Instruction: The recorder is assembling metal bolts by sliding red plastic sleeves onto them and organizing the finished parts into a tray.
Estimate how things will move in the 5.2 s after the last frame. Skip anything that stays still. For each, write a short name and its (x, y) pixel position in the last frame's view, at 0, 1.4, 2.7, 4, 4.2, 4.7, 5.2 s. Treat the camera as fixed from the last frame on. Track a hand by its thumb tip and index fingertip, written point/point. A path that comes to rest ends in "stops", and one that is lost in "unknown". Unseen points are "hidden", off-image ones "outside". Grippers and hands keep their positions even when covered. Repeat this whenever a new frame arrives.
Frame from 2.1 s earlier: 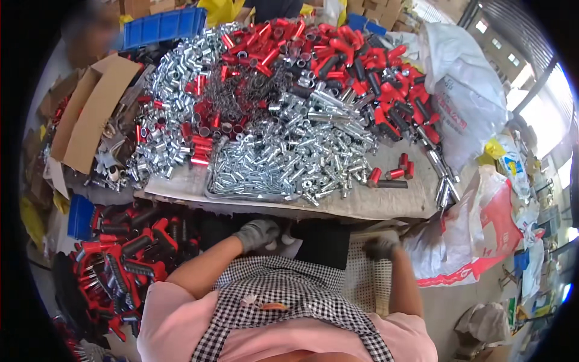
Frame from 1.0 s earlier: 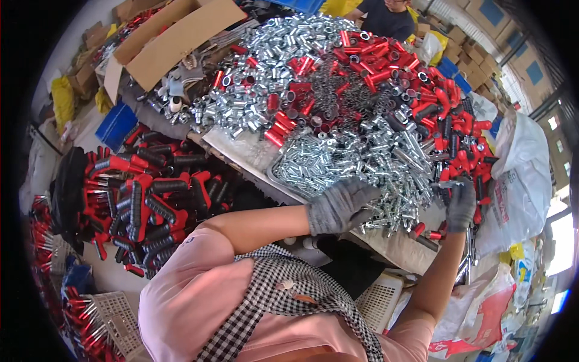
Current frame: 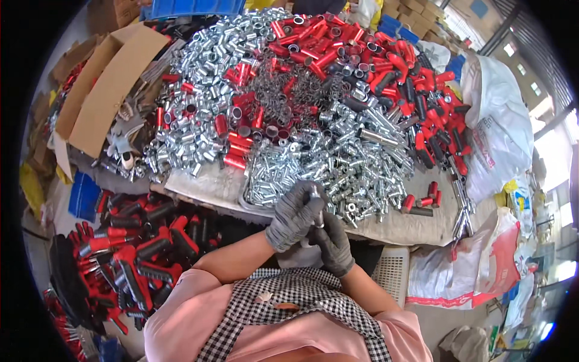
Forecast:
stepped silver metal shaft: (317, 208) hidden (353, 208) (357, 206) (352, 206) (355, 202) (374, 186)
left hand: (320, 203)/(320, 190) (268, 39)/(269, 34) (274, 62)/(277, 52) (282, 49)/(272, 42) (274, 51)/(272, 39) (278, 37)/(272, 17) (339, 96)/(353, 87)
right hand: (318, 230)/(315, 213) (360, 209)/(364, 200) (360, 211)/(366, 202) (356, 212)/(361, 201) (355, 211)/(361, 201) (353, 209)/(360, 198) (368, 200)/(377, 189)

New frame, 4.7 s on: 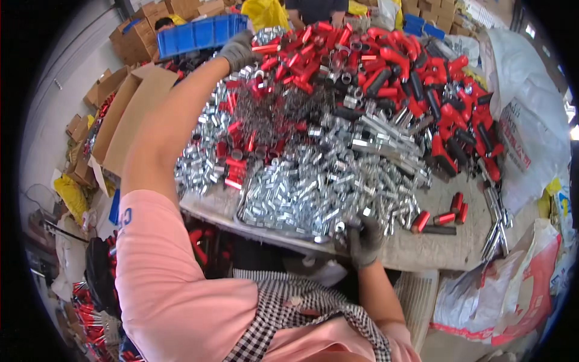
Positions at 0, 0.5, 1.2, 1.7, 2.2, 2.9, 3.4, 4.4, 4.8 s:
stepped silver metal shaft: (355, 222) (371, 204) (355, 195) (365, 224) (302, 273) (337, 278) (381, 232) (316, 275) (317, 272)
left hand: (264, 59)/(256, 41) (328, 108)/(343, 95) (336, 169)/(331, 145) (319, 146)/(317, 134) (298, 276)/(297, 263) (313, 216)/(305, 196) (277, 224)/(278, 206) (288, 277)/(301, 254) (305, 280)/(322, 264)
right hand: (353, 229)/(359, 217) (364, 220)/(374, 207) (348, 210)/(345, 207) (358, 244)/(357, 234) (297, 284)/(301, 260) (332, 295)/(331, 275) (364, 251)/(368, 238) (339, 292)/(331, 267) (325, 287)/(328, 252)

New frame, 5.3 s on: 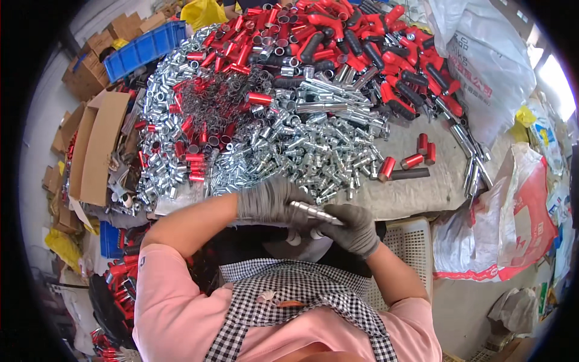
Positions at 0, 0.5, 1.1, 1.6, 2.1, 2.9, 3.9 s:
stepped silver metal shaft: (316, 214) (346, 196) (293, 214) (288, 251) (281, 260) (293, 226) (285, 250)
long chrome tube: (317, 107) (325, 100) (229, 195) (243, 242) (252, 258) (268, 218) (262, 247)
left hand: (307, 219)/(315, 204) (328, 109)/(324, 91) (224, 196)/(213, 160) (238, 254)/(235, 229) (257, 269)/(253, 258) (252, 189)/(252, 181) (254, 229)/(250, 220)
right hand: (322, 229)/(322, 209) (349, 218)/(354, 203) (308, 235)/(313, 219) (289, 260)/(289, 246) (271, 277)/(273, 235) (286, 237)/(289, 219) (282, 254)/(277, 226)

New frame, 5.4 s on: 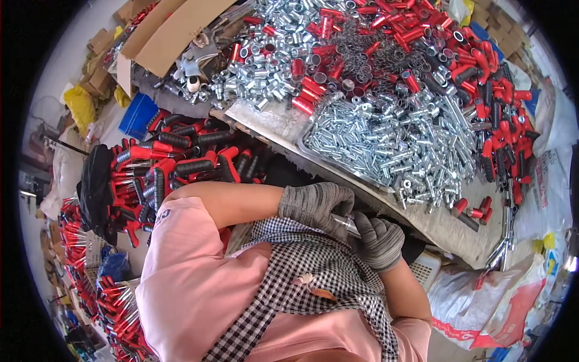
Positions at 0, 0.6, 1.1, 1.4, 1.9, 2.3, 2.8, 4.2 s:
stepped silver metal shaft: (353, 230) (353, 227) (365, 241) (365, 246) (367, 243) (359, 236) (369, 210) (347, 229)
long chrome tube: (342, 223) (341, 219) (351, 232) (353, 238) (360, 237) (344, 226) (356, 183) (353, 195)
left hand: (337, 236)/(342, 215) (334, 230)/(339, 212) (331, 235)/(342, 224) (337, 238)/(344, 231) (340, 240)/(350, 236) (331, 233)/(340, 214) (314, 120)/(314, 89) (353, 155)/(372, 156)
right hand: (353, 235)/(357, 216) (343, 239)/(350, 206) (354, 249)/(369, 222) (353, 252)/(369, 225) (355, 247)/(371, 226) (361, 247)/(364, 222) (368, 222)/(365, 204) (361, 219)/(339, 206)

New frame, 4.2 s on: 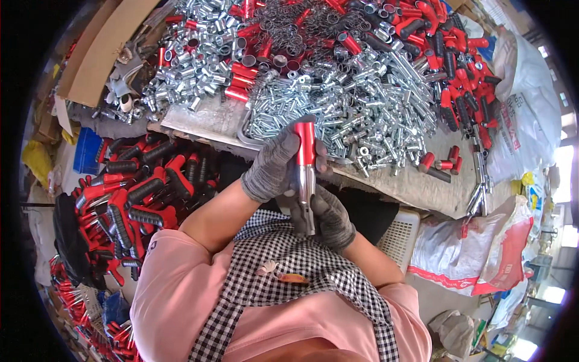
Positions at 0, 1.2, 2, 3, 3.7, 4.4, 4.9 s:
stepped silver metal shaft: (308, 217) (285, 213) hidden hidden hidden hidden hidden
long chrome tube: (306, 179) (293, 185) hidden hidden (270, 230) (271, 153) (271, 148)
glossy red sleeve: (305, 143) (305, 151) (314, 162) (304, 158) (309, 235) (317, 169) (323, 178)
red and black pistol-grip handle: hidden hidden hidden (421, 148) (365, 218) (359, 194) (361, 201)
left hand: (293, 139)/(317, 132) (306, 167)/(312, 170) (312, 183)/(306, 162) (300, 173)/(297, 151) (290, 255)/(293, 241) (291, 168)/(296, 156) (296, 171)/(300, 156)
right hand: (320, 203)/(295, 193) (385, 77)/(388, 77) (345, 161)/(343, 146) (424, 143)/(410, 118) (354, 247)/(336, 241) (343, 204)/(343, 177) (343, 213)/(347, 178)

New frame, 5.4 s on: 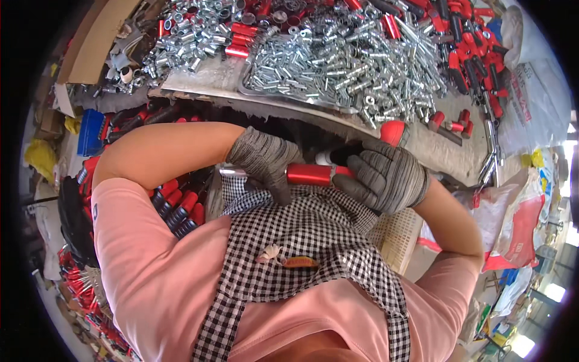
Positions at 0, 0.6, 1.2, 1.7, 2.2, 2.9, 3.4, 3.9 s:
long chrome tube: (253, 171) (270, 121) (270, 126) (282, 78) (280, 117) (269, 171) (271, 138) (281, 43)
glossy red sleeve: (308, 174) (321, 144) (322, 146) (322, 137) (331, 146) (320, 175) (315, 158) (296, 108)
red and black pistol-grip handle: (371, 158) (360, 166) (360, 165) (342, 195) (366, 188) (369, 173) (348, 176) (304, 157)
left hand: (289, 203)/(288, 188) (294, 149)/(301, 125) (292, 154)/(297, 136) (309, 113)/(318, 102) (296, 147)/(299, 127) (292, 191)/(301, 176) (294, 158)/(292, 146) (272, 49)/(284, 38)
right hand: (361, 185)/(342, 173) (352, 174)/(347, 147) (347, 181)/(342, 147) (355, 161)/(321, 155) (356, 185)/(349, 161) (350, 184)/(345, 164) (342, 182)/(339, 154) (289, 159)/(312, 119)

